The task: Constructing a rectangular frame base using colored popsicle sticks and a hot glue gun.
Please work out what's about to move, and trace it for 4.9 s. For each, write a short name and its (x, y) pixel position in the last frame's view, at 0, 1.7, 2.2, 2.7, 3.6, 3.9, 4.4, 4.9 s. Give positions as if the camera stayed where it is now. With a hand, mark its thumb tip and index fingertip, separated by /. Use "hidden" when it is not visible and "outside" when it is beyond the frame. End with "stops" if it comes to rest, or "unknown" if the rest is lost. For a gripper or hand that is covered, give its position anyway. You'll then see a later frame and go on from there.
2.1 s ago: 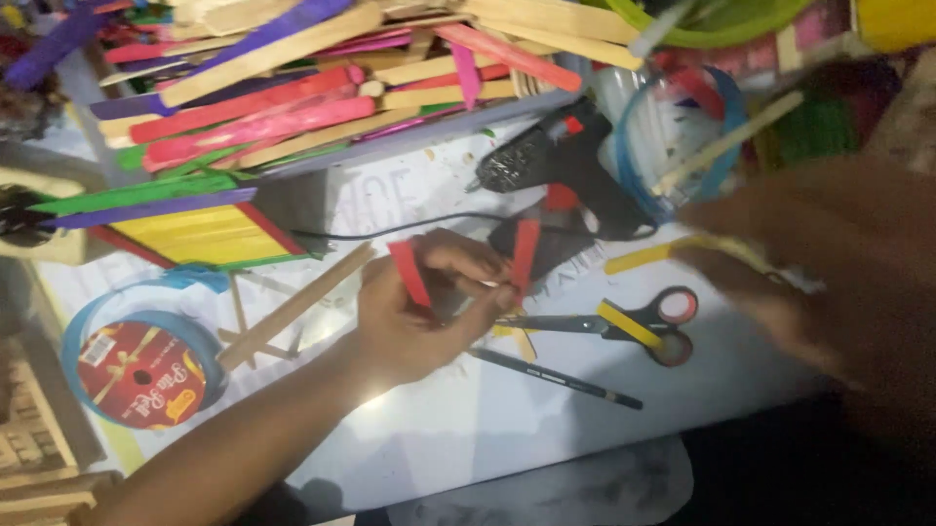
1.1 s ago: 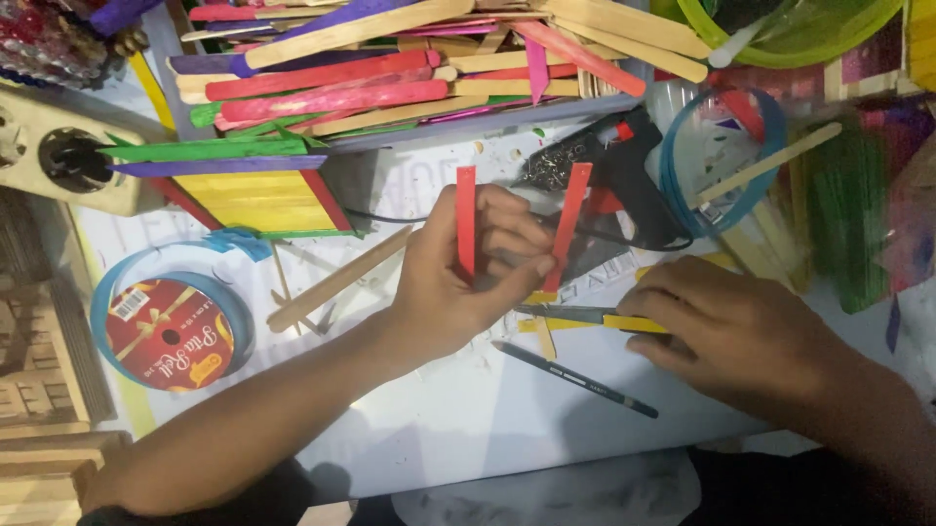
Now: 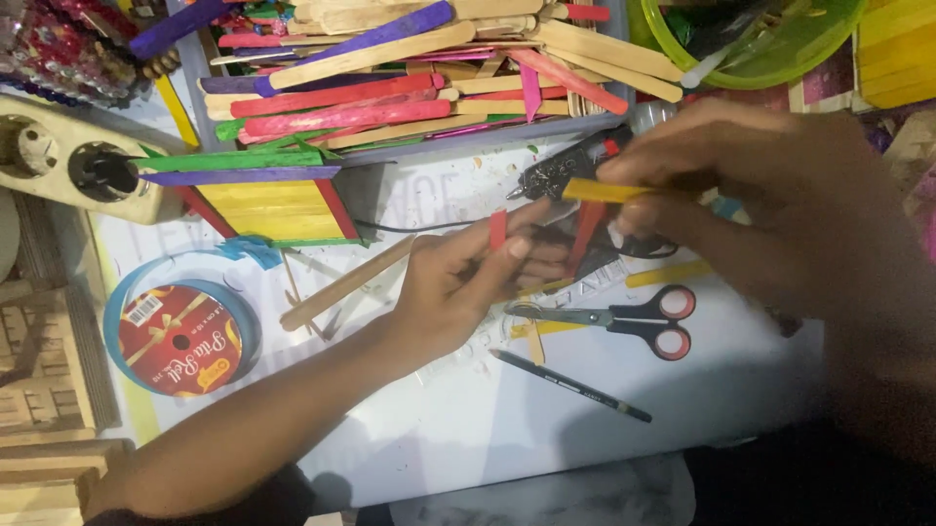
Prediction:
red and yellow popsicle stick frame: (538, 251) (505, 252) (511, 253) (525, 258) (527, 263) (526, 265) stops
yellow popsicle stick: (622, 191) (549, 236) (556, 258) (541, 233) (532, 203) (523, 207) (520, 210) (517, 218)
left hand: (523, 251)/(544, 206) (493, 232)/(508, 241) (481, 234)/(504, 222) (482, 224)/(508, 216) (489, 226)/(492, 229) (485, 226)/(495, 226) stops
right hand: (619, 211)/(609, 169) (665, 259)/(682, 239) (675, 316)/(623, 271) (625, 263)/(606, 254) (581, 219)/(578, 213) (574, 221)/(572, 223) (587, 247)/(573, 227) (622, 309)/(582, 243)

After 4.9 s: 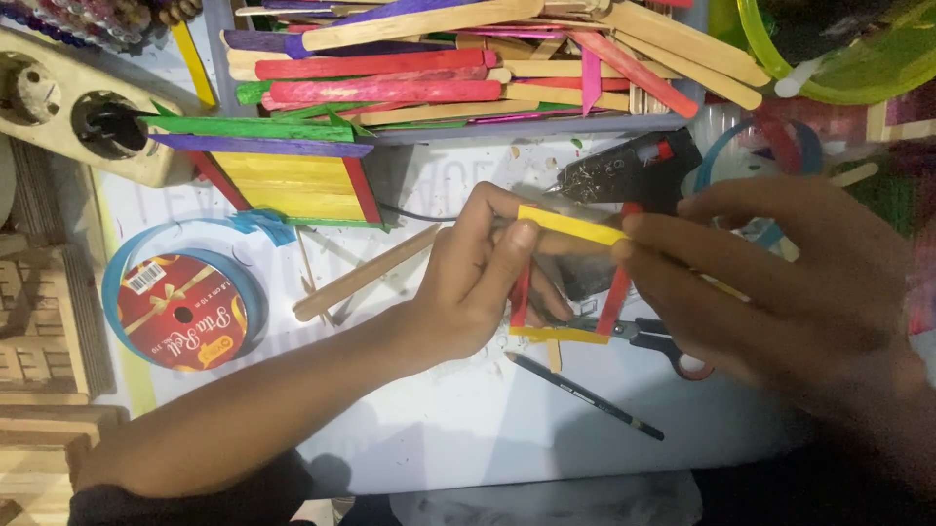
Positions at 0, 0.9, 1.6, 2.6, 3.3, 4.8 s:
left hand: (527, 230)/(541, 229) (525, 235)/(528, 242) (513, 225)/(507, 244) (511, 229)/(510, 245) (511, 226)/(512, 242) (519, 228)/(518, 241)
right hand: (682, 340)/(641, 260) (670, 349)/(639, 263) (653, 350)/(630, 264) (631, 266)/(635, 218) (630, 245)/(639, 208) (635, 232)/(619, 196)

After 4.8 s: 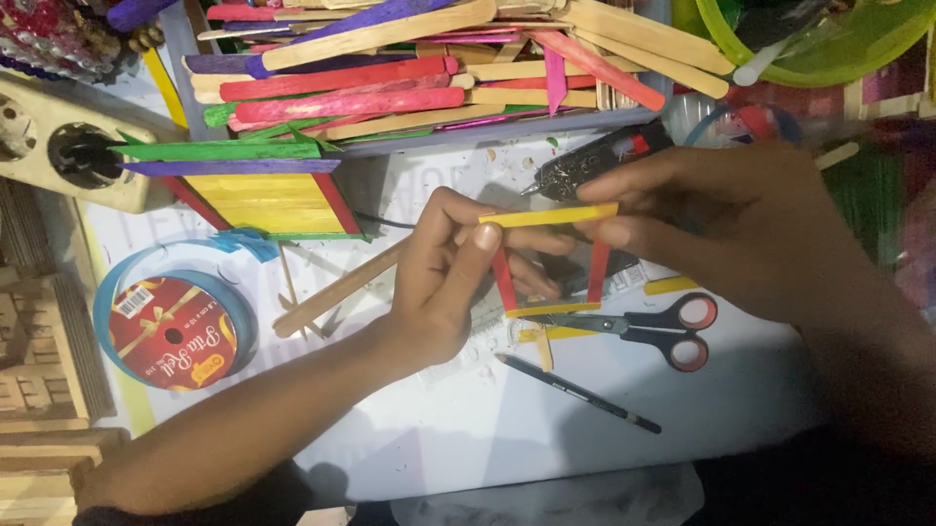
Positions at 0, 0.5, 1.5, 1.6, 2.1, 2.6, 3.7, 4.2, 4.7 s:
red and yellow popsicle stick frame: (551, 266) (555, 264) (577, 275) (574, 274) (569, 180) (536, 222) (498, 232) (505, 172) (499, 172)
yellow popsicle stick: (548, 216) (554, 212) (566, 213) (565, 209) (475, 251) (437, 240) (596, 241) (599, 229) (589, 228)
left hand: (484, 231)/(487, 244) (493, 239)/(512, 217) (507, 235)/(506, 244) (502, 229)/(499, 242) (433, 247)/(505, 193) (474, 228)/(516, 220) (568, 311)/(562, 282) (547, 283)/(551, 274) (546, 273)/(540, 272)
right hand: (605, 227)/(588, 193) (616, 210)/(599, 194) (629, 207)/(615, 197) (632, 212)/(618, 196) (685, 209)/(690, 212) (637, 295)/(615, 122) (596, 238)/(605, 174) (641, 197)/(648, 159) (643, 193)/(632, 165)

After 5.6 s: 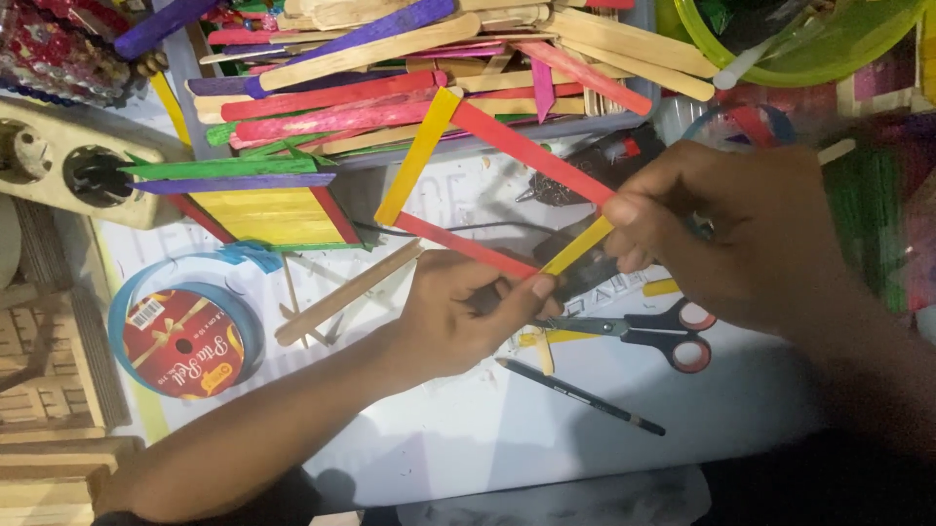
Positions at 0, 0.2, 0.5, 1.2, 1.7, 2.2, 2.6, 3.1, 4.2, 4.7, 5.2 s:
red and yellow popsicle stick frame: (491, 193) (482, 209) (466, 197) (465, 198) (465, 198) (451, 202) (462, 215) (441, 221) (418, 214) (425, 215) (404, 256)
yellow popsicle stick: (579, 244) (582, 240) (568, 220) (566, 217) (567, 216) (560, 213) (567, 219) (546, 215) (526, 212) (533, 218) (505, 226)
dark sandpaper piece: (588, 269) (588, 269) (588, 269) (588, 269) (588, 269) (588, 269) (588, 269) (588, 269) (588, 269) (573, 287) (598, 255)
left hand: (546, 286)/(556, 294) (541, 288)/(557, 281) (535, 282)/(550, 278) (534, 283)/(551, 275) (536, 280)/(554, 282) (532, 273)/(553, 261) (541, 282)/(552, 264) (527, 280)/(536, 280) (512, 276)/(508, 266) (519, 280)/(520, 270) (508, 274)/(494, 259)
right hand: (618, 199)/(614, 223) (612, 217)/(601, 226) (576, 254)/(565, 257) (584, 238)/(576, 253) (559, 255)/(572, 245) (664, 188)/(702, 156) (558, 258)/(561, 255) (557, 268)/(560, 251) (612, 333)/(592, 340) (602, 300)/(563, 258) (627, 284)/(647, 279)

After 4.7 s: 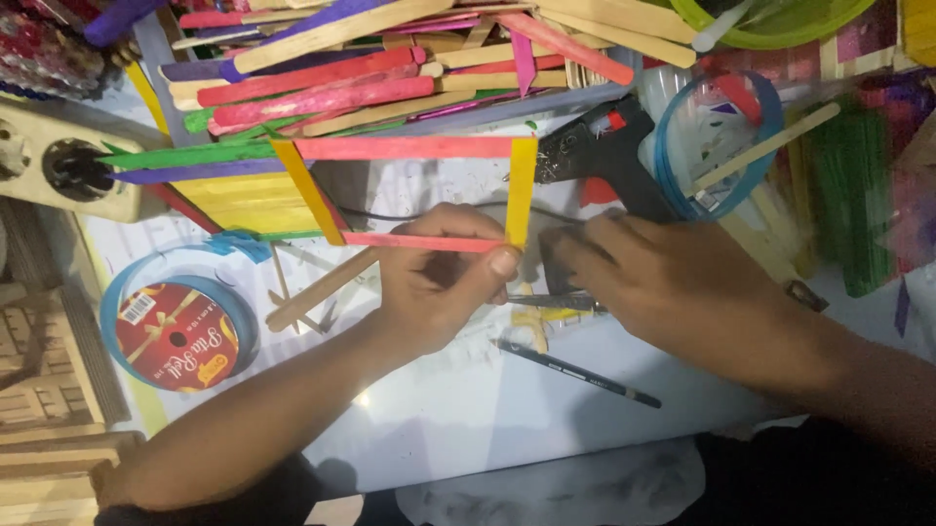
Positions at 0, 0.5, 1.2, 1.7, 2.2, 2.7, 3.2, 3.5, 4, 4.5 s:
red and yellow popsicle stick frame: (412, 194) (393, 237) (393, 201) (401, 199) (406, 198) (399, 193) (418, 200) (426, 201) (421, 211) (404, 198)
yellow popsicle stick: (521, 193) (493, 202) (472, 161) (480, 172) (496, 193) (488, 178) (508, 193) (516, 184) (512, 192) (501, 180)
dark sandpaper piece: (562, 259) (581, 219) (509, 199) (515, 234) (531, 244) (528, 243) (536, 256) (549, 225) (541, 249) (536, 261)
left hand: (509, 256)/(510, 245) (498, 251)/(483, 236) (494, 231)/(488, 234) (488, 240)/(482, 251) (503, 259)/(492, 265) (502, 250)/(493, 257) (513, 254)/(500, 262) (520, 254)/(508, 262) (522, 256)/(512, 266) (510, 245)/(501, 257)
right hand: (595, 275)/(554, 235) (617, 256)/(637, 249) (525, 250)/(515, 219) (546, 289)/(523, 257) (563, 298)/(541, 262) (554, 299)/(541, 267) (563, 297)/(544, 263) (567, 287)/(553, 252) (566, 288)/(546, 256) (567, 312)/(544, 271)

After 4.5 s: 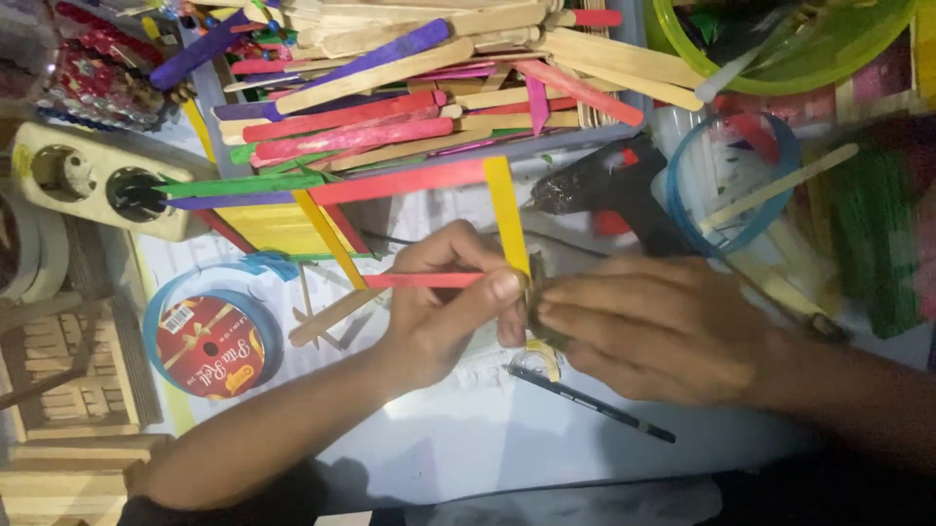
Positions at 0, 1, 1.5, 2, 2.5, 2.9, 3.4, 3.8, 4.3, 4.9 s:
red and yellow popsicle stick frame: (417, 231) (438, 254) (424, 249) (446, 266) (466, 284) (424, 246) (444, 249) (459, 266) (383, 219) (439, 254)
yellow popsicle stick: (507, 216) (524, 241) (511, 231) (532, 254) (559, 278) (514, 230) (529, 232) (550, 256) (467, 200) (526, 248)
dark sandpaper piece: (537, 295) (553, 275) (540, 286) (556, 273) (581, 251) (542, 291) (555, 257) (567, 241) (545, 299) (560, 280)
left hand: (514, 278)/(506, 288) (531, 296)/(521, 302) (527, 291)/(516, 297) (539, 307)/(525, 313) (552, 328)/(536, 326) (524, 291)/(516, 297) (537, 297)/(523, 302) (542, 300)/(533, 303) (492, 267)/(474, 278) (528, 305)/(515, 306)
right hand: (572, 341)/(549, 301) (581, 322)/(558, 281) (572, 324)/(563, 289) (581, 319)/(574, 277) (588, 306)/(572, 258) (572, 337)/(559, 306) (570, 315)/(572, 290) (582, 312)/(570, 264) (577, 362)/(558, 321) (581, 351)/(569, 278)

